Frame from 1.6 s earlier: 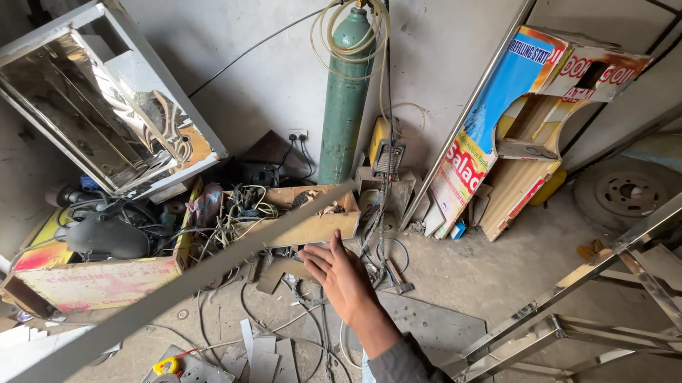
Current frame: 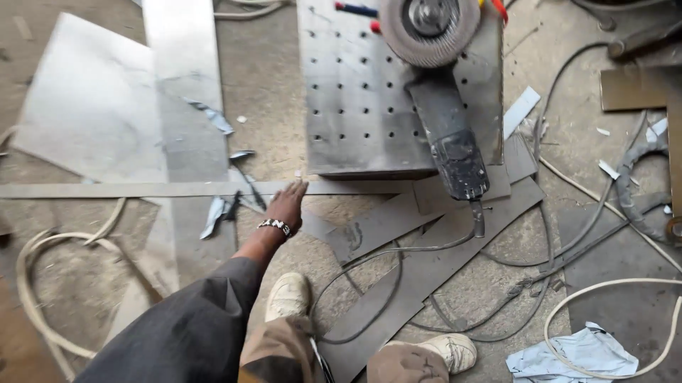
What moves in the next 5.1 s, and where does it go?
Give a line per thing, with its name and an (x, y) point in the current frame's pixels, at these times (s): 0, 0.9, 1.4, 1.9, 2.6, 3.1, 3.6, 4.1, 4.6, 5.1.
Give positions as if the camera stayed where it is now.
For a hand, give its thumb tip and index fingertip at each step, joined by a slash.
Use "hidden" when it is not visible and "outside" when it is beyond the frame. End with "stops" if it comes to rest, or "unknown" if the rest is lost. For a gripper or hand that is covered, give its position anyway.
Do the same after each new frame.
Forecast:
long metal strip with protective film: (202, 189) (233, 198) (335, 208) (222, 222) (188, 228) (182, 300) hidden hidden hidden hidden
left hand: (295, 214)/(306, 185) (173, 188)/(165, 196) (178, 202)/(181, 186) (218, 230)/(214, 232) (193, 280)/(185, 241) (165, 316)/(103, 345) unknown

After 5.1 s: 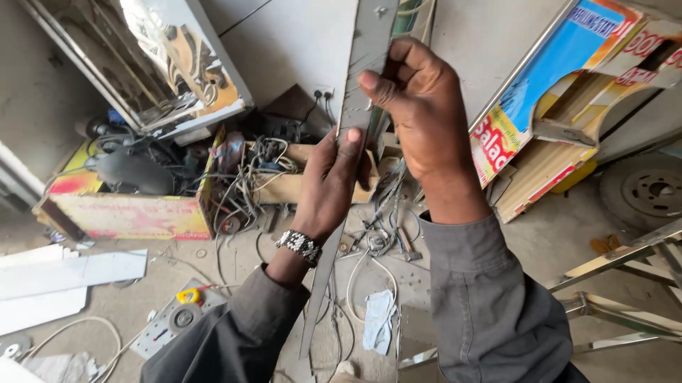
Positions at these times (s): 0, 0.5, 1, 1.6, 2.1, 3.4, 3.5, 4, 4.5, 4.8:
long metal strip with protective film: (341, 181) (339, 198) (333, 197) (343, 207) (325, 209) (305, 246) (308, 244) (315, 247) stops
left hand: (356, 129)/(371, 150) (345, 199)/(361, 212) (339, 203)/(349, 227) (347, 217)/(355, 240) (330, 227)/(337, 190) (292, 212)/(315, 229) (298, 211)/(322, 225) (312, 211)/(329, 237) (319, 215)/(333, 239) (321, 216)/(334, 244)
right hand: (357, 78)/(368, 61) (352, 95)/(386, 57) (351, 121)/(338, 115) (361, 159)/(358, 129) (349, 143)/(346, 141) (324, 197)/(324, 187) (324, 185)/(318, 167) (329, 180)/(336, 172) (333, 182)/(340, 184) (336, 184)/(346, 193)

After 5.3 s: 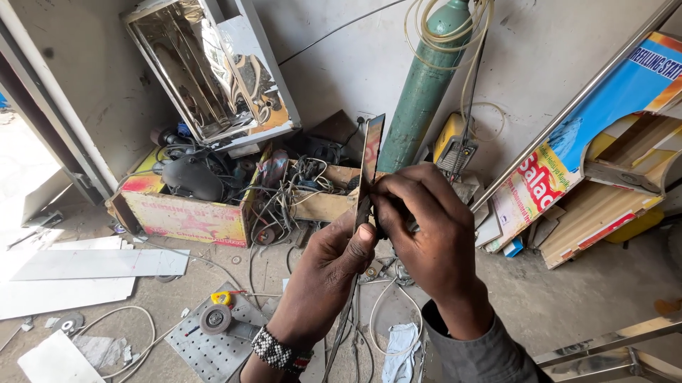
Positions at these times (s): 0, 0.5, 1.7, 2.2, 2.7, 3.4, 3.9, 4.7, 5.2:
long metal strip with protective film: (359, 229) (345, 246) (344, 234) (346, 230) (355, 231) (344, 222) (346, 224) (345, 209) (351, 204)
left hand: (370, 227)/(378, 249) (335, 207)/(371, 197) (349, 205)/(357, 233) (347, 198)/(353, 226) (346, 193)/(347, 217) (324, 169)/(365, 173) (333, 170)/(370, 177) (325, 142)/(367, 155) (335, 142)/(379, 148)
right hand: (381, 190)/(378, 188) (385, 206)/(387, 195) (380, 202)/(371, 182) (373, 183)/(369, 174) (377, 187)/(376, 176) (387, 210)/(376, 205) (367, 197)/(368, 191) (393, 210)/(386, 211) (360, 209)/(371, 181)

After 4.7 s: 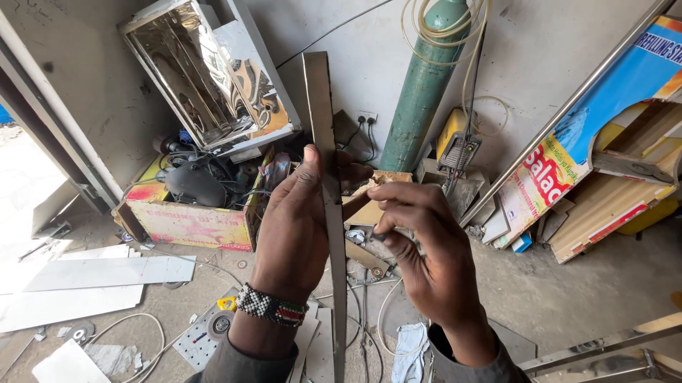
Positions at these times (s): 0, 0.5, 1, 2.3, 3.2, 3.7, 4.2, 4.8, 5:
long metal strip with protective film: (335, 223) (341, 218) (344, 213) (336, 207) (296, 189) (290, 184) (282, 162) (324, 171) (289, 171)
piece of black and white protective film: hidden hidden hidden hidden hidden hidden hidden (377, 223) (512, 306)
left hand: (311, 154)/(356, 166) (319, 155)/(366, 158) (319, 148)/(377, 164) (293, 126)/(351, 134) (199, 6)/(287, 26) (292, 155)/(341, 155) (249, 79)/(304, 90) (302, 75)/(350, 89) (260, 64)/(304, 78)
right hand: (383, 225)/(377, 225) (351, 222)/(362, 192) (347, 213)/(352, 201) (350, 233)/(345, 225) (323, 287)/(319, 270) (332, 238)/(328, 227) (395, 255)/(392, 226) (411, 227)/(406, 227) (510, 244)/(507, 241)

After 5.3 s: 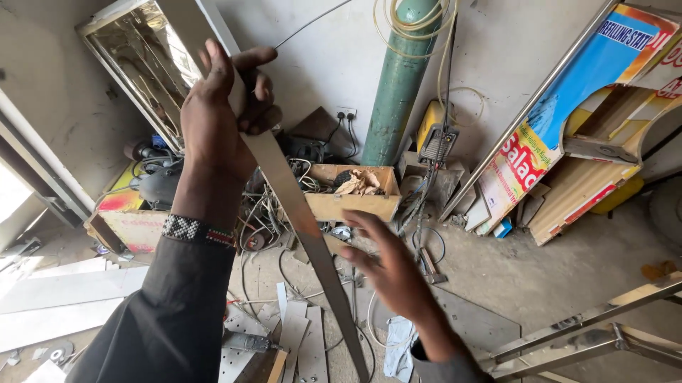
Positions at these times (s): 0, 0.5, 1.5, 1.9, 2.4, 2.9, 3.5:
long metal strip with protective film: (272, 165) (281, 178) (294, 185) (300, 188) (299, 187) (282, 184) (204, 180)
piece of black and white protective film: hidden hidden hidden hidden hidden (318, 245) (387, 293)
left hand: (213, 37)/(276, 52) (222, 86)/(280, 73) (238, 74)/(307, 80) (242, 72)/(312, 81) (238, 75)/(307, 83) (206, 52)/(278, 66) (65, 48)/(160, 34)
right hand: (345, 252)/(343, 215) (314, 227)/(323, 203) (323, 215)/(320, 203) (322, 220)/(323, 199) (332, 242)/(330, 224) (337, 236)/(321, 228) (433, 281)/(421, 283)

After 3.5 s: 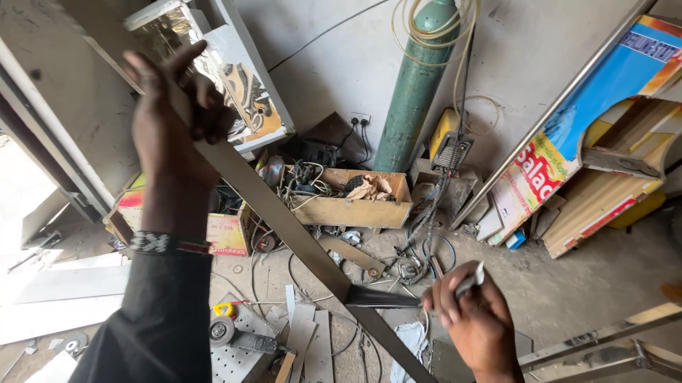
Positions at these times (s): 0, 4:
long metal strip with protective film: (240, 181) (264, 228)
left hand: (128, 54)/(207, 42) (83, 236)/(99, 264)
right hand: (458, 290)/(445, 291) (459, 214)/(455, 215)

